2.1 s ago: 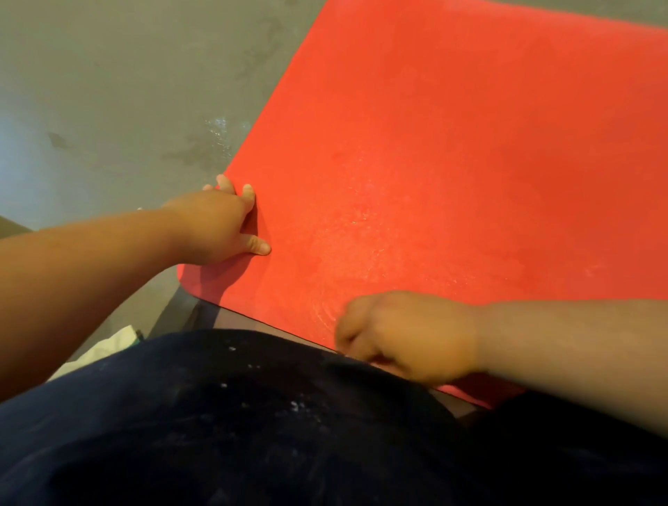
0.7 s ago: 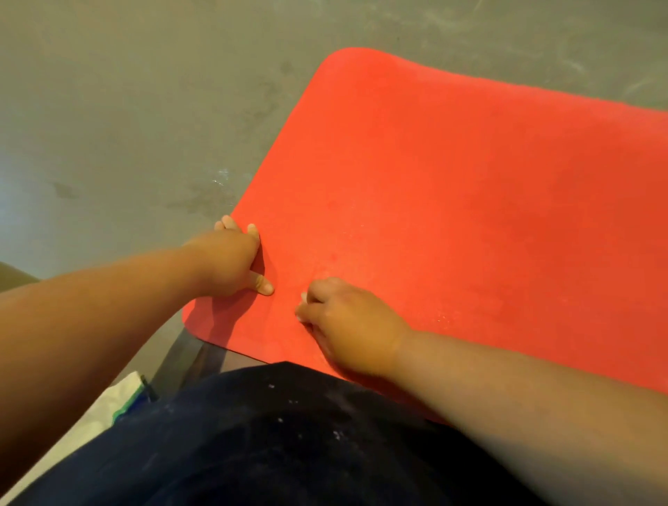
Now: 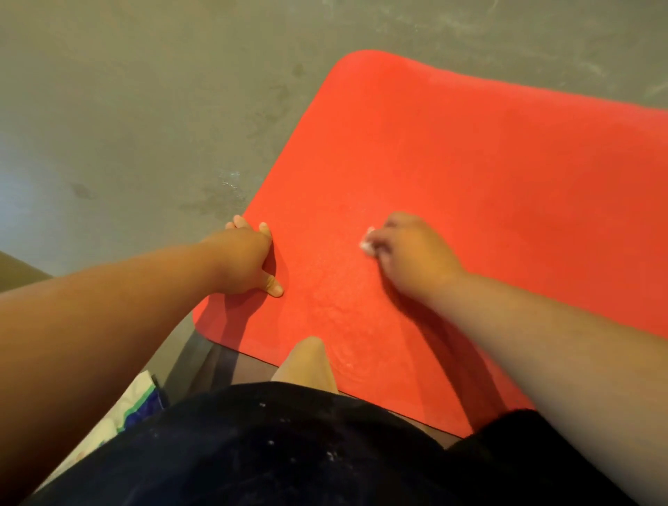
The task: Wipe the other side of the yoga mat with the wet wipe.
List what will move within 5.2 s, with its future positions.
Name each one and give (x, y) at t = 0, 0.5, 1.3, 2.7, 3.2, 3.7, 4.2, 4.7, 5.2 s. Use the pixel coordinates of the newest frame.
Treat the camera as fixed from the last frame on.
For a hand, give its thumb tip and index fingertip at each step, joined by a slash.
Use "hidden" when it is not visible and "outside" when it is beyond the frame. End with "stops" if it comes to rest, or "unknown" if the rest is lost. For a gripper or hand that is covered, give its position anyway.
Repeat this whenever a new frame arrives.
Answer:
crumpled white wet wipe: (368, 244) (336, 275) (359, 181) (383, 156) (412, 169) (450, 177) (452, 168) (439, 150) (405, 156)
left hand: (281, 291)/(260, 216) (297, 290)/(288, 218) (357, 175)/(352, 176) (385, 151)/(375, 155) (416, 158)/(420, 155) (456, 171)/(452, 171) (457, 161)/(454, 158) (411, 128)/(411, 106) (373, 130)/(375, 117)
right hand: (368, 243)/(366, 246) (392, 233)/(379, 225) (456, 216)/(459, 198) (463, 216)/(453, 190) (493, 177)/(507, 157) (492, 177)/(505, 151) (493, 175)/(505, 150) (492, 170)/(503, 151) (418, 162)/(408, 163)

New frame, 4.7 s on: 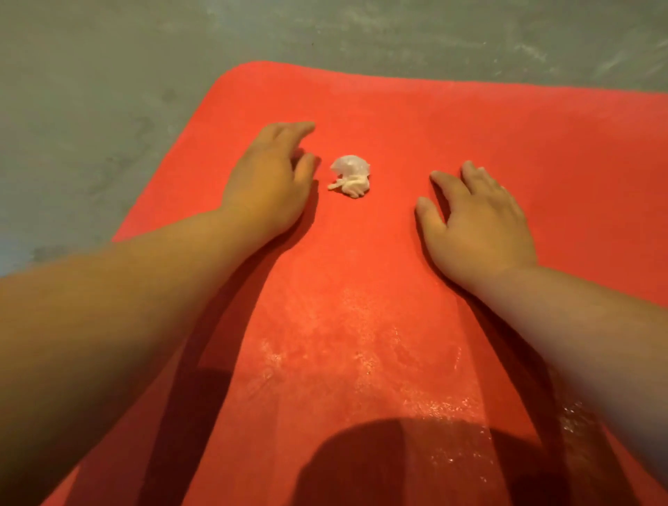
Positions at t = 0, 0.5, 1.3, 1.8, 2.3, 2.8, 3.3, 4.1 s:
crumpled white wet wipe: (351, 176) (311, 189) (404, 86) (351, 71) (348, 76) (430, 78) (415, 102) (390, 143)
left hand: (303, 154)/(302, 124) (260, 161)/(265, 143) (266, 160)/(267, 147) (269, 150)/(265, 147) (274, 148)/(276, 152) (352, 173)/(345, 152) (353, 169)/(345, 153) (339, 165)/(341, 155)
right hand: (421, 197)/(435, 168) (322, 198)/(312, 200) (415, 84)/(419, 88) (357, 84)/(355, 85) (359, 91)/(356, 83) (430, 107)/(426, 99) (462, 84)/(456, 86) (392, 136)/(394, 137)

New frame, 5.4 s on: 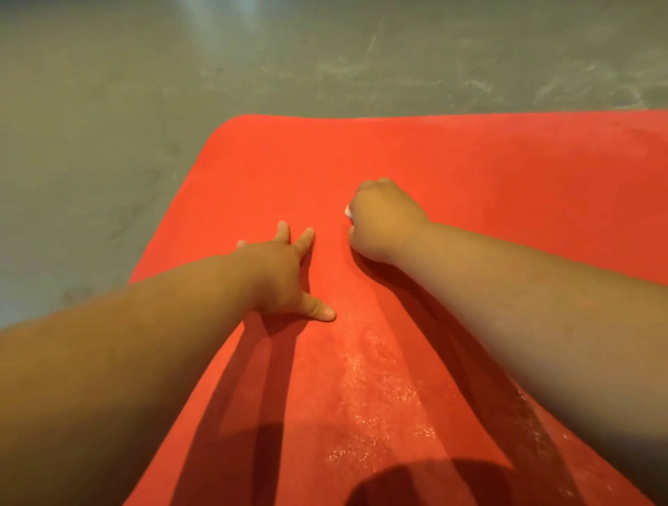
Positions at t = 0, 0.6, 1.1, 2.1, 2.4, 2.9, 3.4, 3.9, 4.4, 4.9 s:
crumpled white wet wipe: (349, 212) (339, 240) (351, 249) (327, 308) (453, 249) (462, 267) (467, 293) (466, 328) (434, 404) (334, 476)
left hand: (334, 319)/(311, 224) (330, 320)/(303, 221) (330, 320)/(305, 219) (309, 395)/(303, 265) (304, 391)/(307, 264) (302, 389)/(307, 263) (298, 400)/(304, 293) (285, 479)/(304, 336) (275, 501)/(304, 364) outside/(307, 387)
right hand: (351, 208)/(351, 206) (348, 234)/(344, 235) (357, 240)/(358, 236) (340, 301)/(341, 294) (465, 251)/(465, 252) (475, 264)/(476, 264) (475, 290)/(482, 297) (469, 325)/(485, 331) (427, 400)/(452, 382) (338, 471)/(352, 453)

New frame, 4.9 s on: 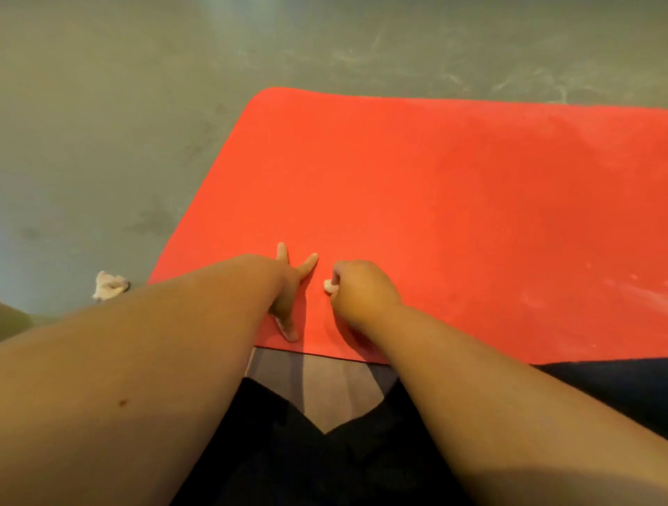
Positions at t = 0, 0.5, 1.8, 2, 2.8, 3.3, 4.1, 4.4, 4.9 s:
crumpled white wet wipe: (330, 286) (319, 294) (424, 352) (356, 349) (449, 345) (523, 382) (409, 333) (460, 285) (428, 287)
left hand: (293, 336)/(316, 250) (273, 302)/(309, 246) (283, 314)/(303, 272) (298, 315)/(322, 270) (377, 311)/(375, 275) (379, 339)/(391, 260) (374, 339)/(390, 258) (372, 339)/(374, 256) (370, 338)/(377, 256)
right hand: (332, 279)/(340, 279) (323, 289)/(335, 291) (420, 343)/(423, 352) (362, 346)/(362, 357) (458, 343)/(453, 362) (501, 358)/(513, 361) (409, 325)/(419, 330) (461, 284)/(465, 288) (428, 286)/(432, 290)

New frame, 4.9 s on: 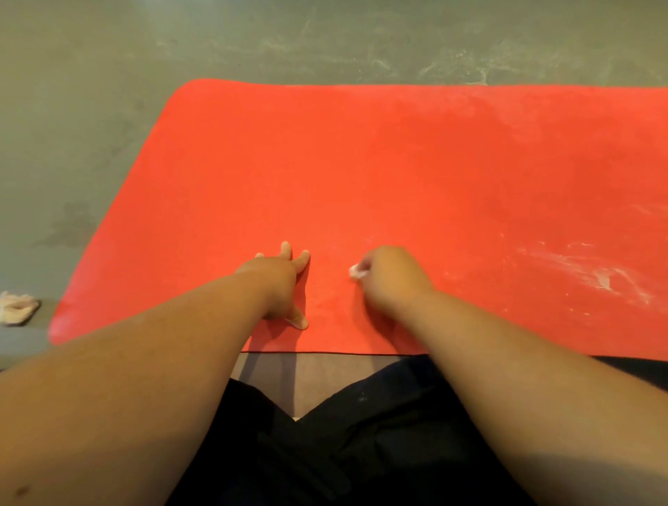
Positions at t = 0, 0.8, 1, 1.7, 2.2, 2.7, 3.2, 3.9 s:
crumpled white wet wipe: (357, 272) (403, 286) (396, 285) (372, 282) (355, 280) (381, 261) (405, 244) (355, 246)
left hand: (303, 328)/(307, 246) (405, 299)/(406, 294) (338, 250)/(335, 253) (363, 245)/(365, 240) (323, 300)/(324, 237) (317, 298)/(328, 234) (317, 299)/(328, 232) (316, 300)/(330, 227)
right hand: (356, 271)/(362, 274) (419, 242)/(416, 220) (416, 240)/(414, 212) (415, 238)/(412, 210) (356, 276)/(349, 272) (406, 276)/(403, 276) (413, 243)/(409, 243) (362, 243)/(357, 248)

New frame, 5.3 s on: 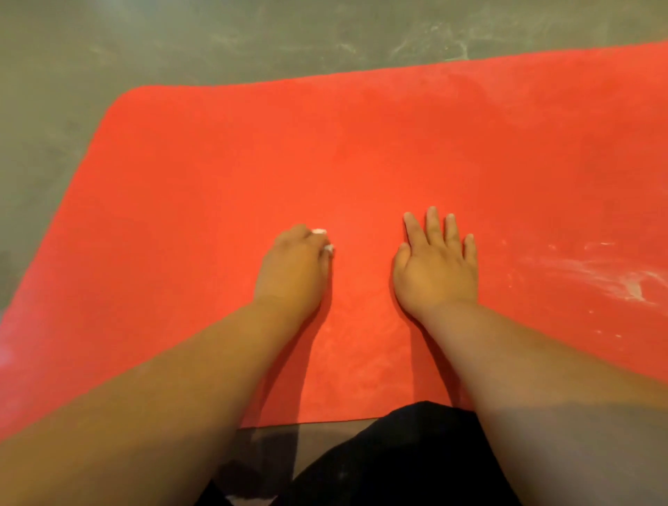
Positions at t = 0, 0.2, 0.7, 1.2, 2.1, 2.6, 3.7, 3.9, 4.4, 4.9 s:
crumpled white wet wipe: (324, 239) (348, 240) (310, 206) (364, 234) (325, 212) (303, 227) (358, 153) (303, 178) (294, 169) (301, 155)
left hand: (324, 242)/(322, 245) (350, 245)/(341, 247) (307, 208)/(304, 212) (344, 226)/(344, 200) (284, 213)/(270, 186) (285, 212)/(271, 185) (259, 179)/(254, 158) (260, 178)/(253, 153) (259, 174)/(250, 154) (257, 165)/(245, 145)
right hand: (404, 244)/(410, 209) (404, 244)/(411, 208) (404, 243)/(410, 206) (399, 237)/(408, 205) (327, 211)/(330, 216) (305, 222)/(300, 223) (366, 150)/(363, 150) (310, 181)/(304, 182) (304, 167)/(299, 166) (308, 150)/(305, 150)

